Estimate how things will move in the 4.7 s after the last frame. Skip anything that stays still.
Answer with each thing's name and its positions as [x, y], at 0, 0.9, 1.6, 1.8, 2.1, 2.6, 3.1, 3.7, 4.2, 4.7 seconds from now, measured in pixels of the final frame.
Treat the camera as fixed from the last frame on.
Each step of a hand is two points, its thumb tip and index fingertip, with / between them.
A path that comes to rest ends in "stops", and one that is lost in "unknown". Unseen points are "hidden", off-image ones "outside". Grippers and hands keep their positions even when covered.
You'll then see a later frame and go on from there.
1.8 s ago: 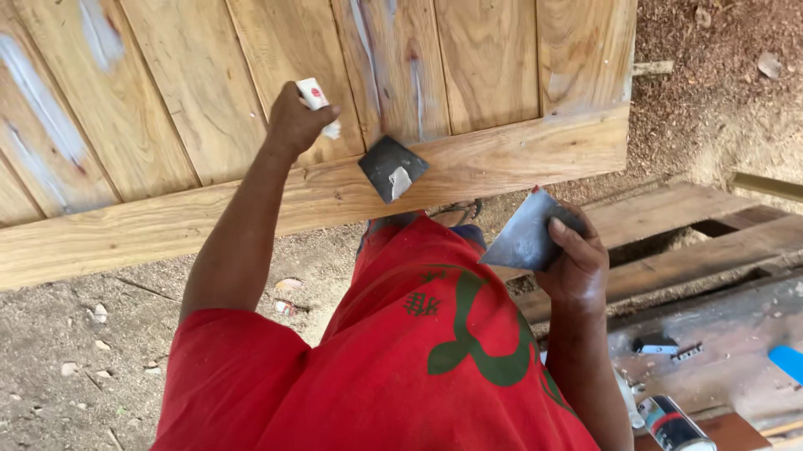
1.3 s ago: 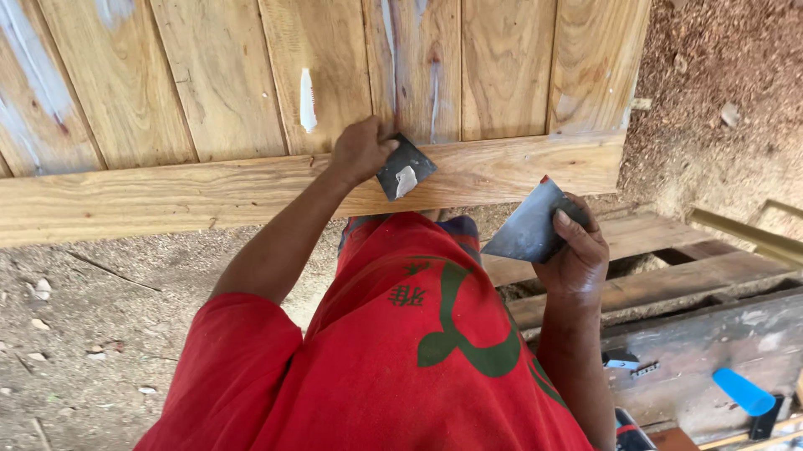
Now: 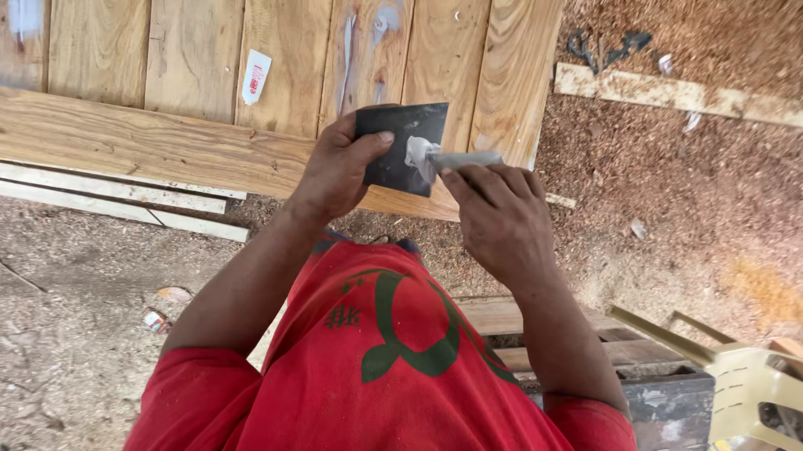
dark metal scraper with putty blob: [401, 145] [181, 39] [95, 55] [27, 33] [51, 73] outside [53, 39] [68, 39] outside outside
silver-grey metal scraper: [464, 160] [326, 146] [304, 98] [302, 118] [332, 131] [332, 178] [243, 84] [165, 77] [223, 20] [81, 134]
left hand: [389, 135]/[398, 108] [280, 87]/[297, 47] [236, 79]/[250, 33] [201, 58]/[217, 10] [183, 61]/[206, 27] [57, 59]/[89, 43] [154, 69]/[167, 45] [170, 38]/[171, 5] [93, 31]/outside outside
right hand: [471, 201]/[454, 173] [333, 177]/[321, 154] [315, 152]/[303, 120] [317, 150]/[299, 122] [335, 155]/[327, 121] [336, 197]/[334, 183] [257, 106]/[254, 70] [184, 90]/[156, 64] [243, 50]/[216, 21] [119, 133]/[72, 126]

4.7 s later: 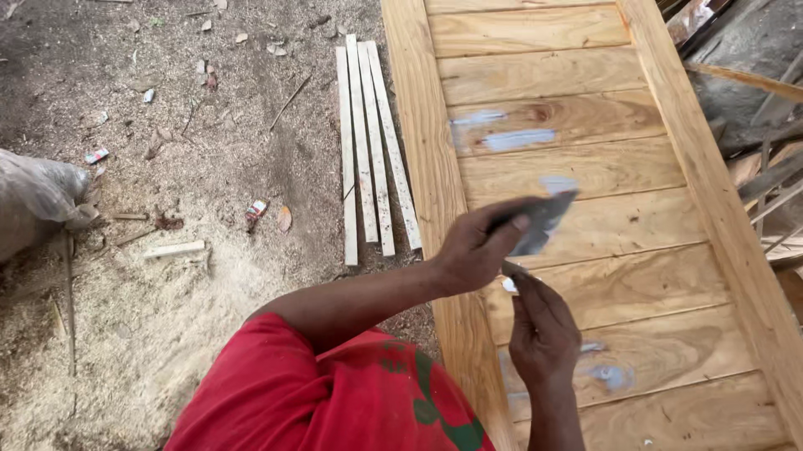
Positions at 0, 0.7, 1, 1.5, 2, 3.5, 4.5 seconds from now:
dark metal scraper with putty blob: [536, 222] [375, 75] [333, 72] outside outside outside outside
silver-grey metal scraper: [513, 269] [387, 107] [370, 93] [379, 2] outside outside outside
left hand: [526, 223]/[543, 202] [359, 90]/[374, 70] [316, 56]/[336, 55] outside outside outside outside
right hand: [521, 289]/[520, 268] [379, 149]/[374, 118] [363, 112]/[363, 82] [361, 44]/[371, 11] outside outside outside

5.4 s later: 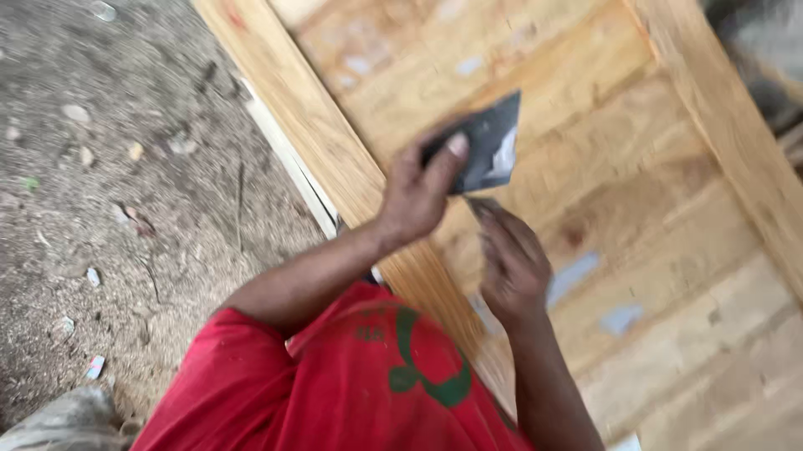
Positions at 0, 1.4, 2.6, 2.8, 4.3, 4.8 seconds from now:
dark metal scraper with putty blob: [479, 147] outside outside outside [204, 16] [204, 18]
silver-grey metal scraper: [483, 207] outside [372, 55] [347, 24] [316, 34] [316, 28]
left hand: [465, 156]/[478, 130] outside outside outside [182, 11]/[191, 8] [183, 11]/[193, 10]
right hand: [492, 236]/[487, 215] outside [376, 55]/[387, 48] [351, 31]/[348, 16] [301, 48]/[299, 45] [302, 48]/[299, 44]

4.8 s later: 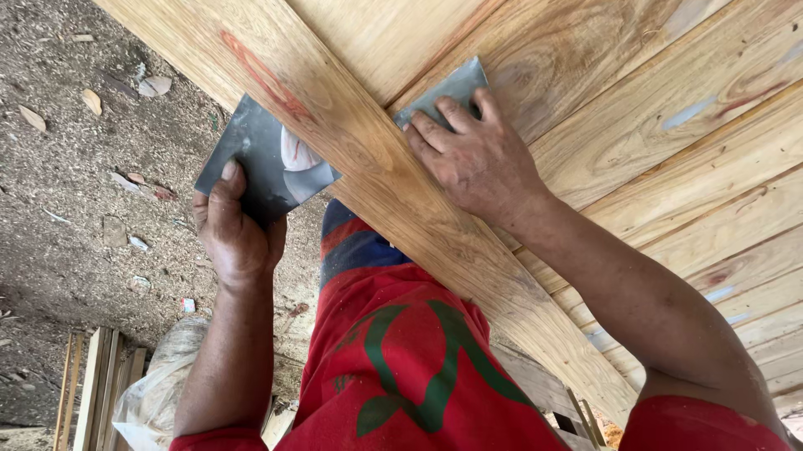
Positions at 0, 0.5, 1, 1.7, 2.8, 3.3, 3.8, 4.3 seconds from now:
dark metal scraper with putty blob: [266, 160] [278, 166] [295, 175] [311, 200] [323, 219] [338, 217] [327, 221] [410, 244]
silver-grey metal scraper: [445, 98] [443, 93] [500, 170] [491, 159] [436, 109] [507, 157] [454, 129] [577, 272]
left hand: [230, 168]/[242, 154] [240, 169]/[250, 156] [260, 184]/[270, 170] [280, 215]/[293, 205] [292, 232]/[303, 217] [309, 224]/[320, 211] [295, 241]/[309, 223] [389, 256]/[397, 238]
right hand: [429, 152]/[415, 130] [428, 142]/[410, 129] [488, 212]/[469, 191] [476, 213]/[470, 193] [431, 148]/[423, 140] [496, 199]/[473, 182] [453, 171]/[462, 166] [596, 292]/[585, 271]

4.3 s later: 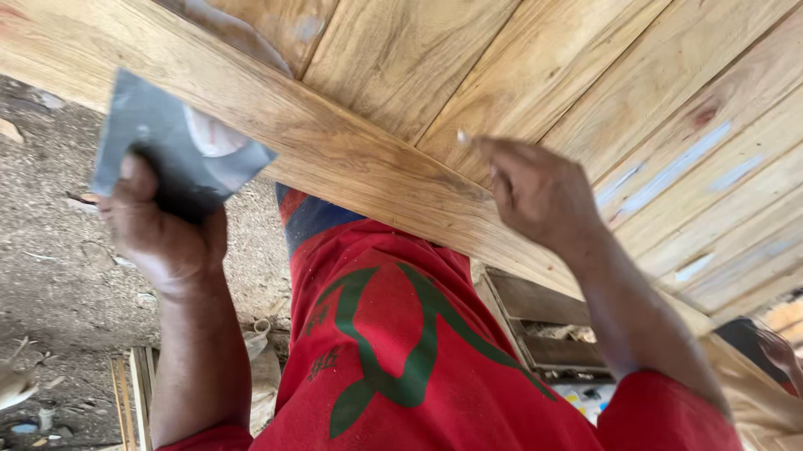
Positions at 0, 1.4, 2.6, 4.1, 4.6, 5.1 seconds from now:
dark metal scraper with putty blob: [178, 144] [270, 183] [365, 255] [399, 293] [385, 274] [396, 254]
silver-grey metal scraper: [467, 139] [492, 150] [525, 163] [462, 129] [449, 148] [539, 165]
left hand: [132, 163]/[159, 140] [232, 201]/[243, 174] [338, 277]/[340, 243] [373, 313]/[377, 287] [363, 294]/[369, 272] [373, 276]/[380, 259]
right hand: [498, 158]/[476, 134] [486, 193]/[465, 177] [513, 202]/[492, 188] [458, 165]/[439, 154] [461, 177]/[453, 164] [525, 215]/[510, 197]

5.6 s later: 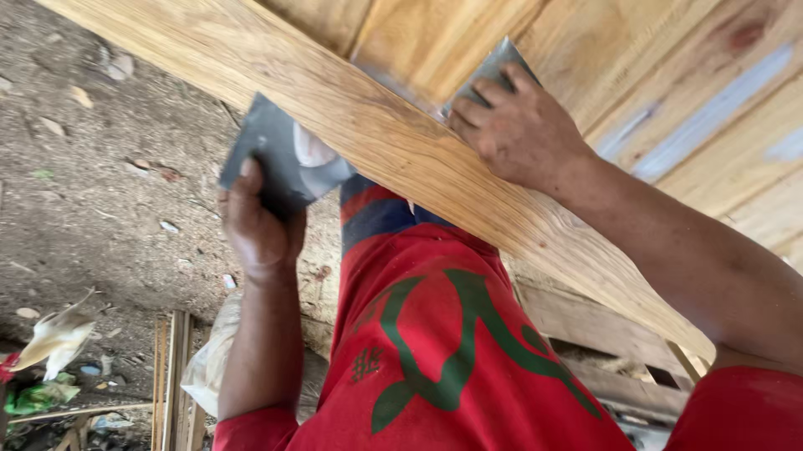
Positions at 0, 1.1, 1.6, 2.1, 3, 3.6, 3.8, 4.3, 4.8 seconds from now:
dark metal scraper with putty blob: [285, 155] [286, 140] [464, 194] [384, 222] [384, 213] [389, 217] [392, 218] [408, 220] [413, 228]
silver-grey metal scraper: [491, 78] [515, 91] [556, 207] [489, 153] [572, 157] [520, 115] [510, 107] [567, 151] [501, 108]
left hand: [247, 164]/[265, 134] [255, 153]/[271, 129] [453, 208]/[459, 174] [363, 242]/[364, 225] [364, 231]/[365, 217] [367, 235]/[367, 222] [369, 234]/[371, 219] [384, 235]/[382, 227] [392, 246]/[392, 235]
right hand: [469, 127]/[451, 111] [559, 139]/[526, 114] [547, 257]/[531, 232] [495, 183]/[495, 157] [553, 200]/[539, 184] [508, 165]/[485, 150] [504, 156]/[484, 143] [549, 197]/[534, 180] [500, 139]/[500, 138]

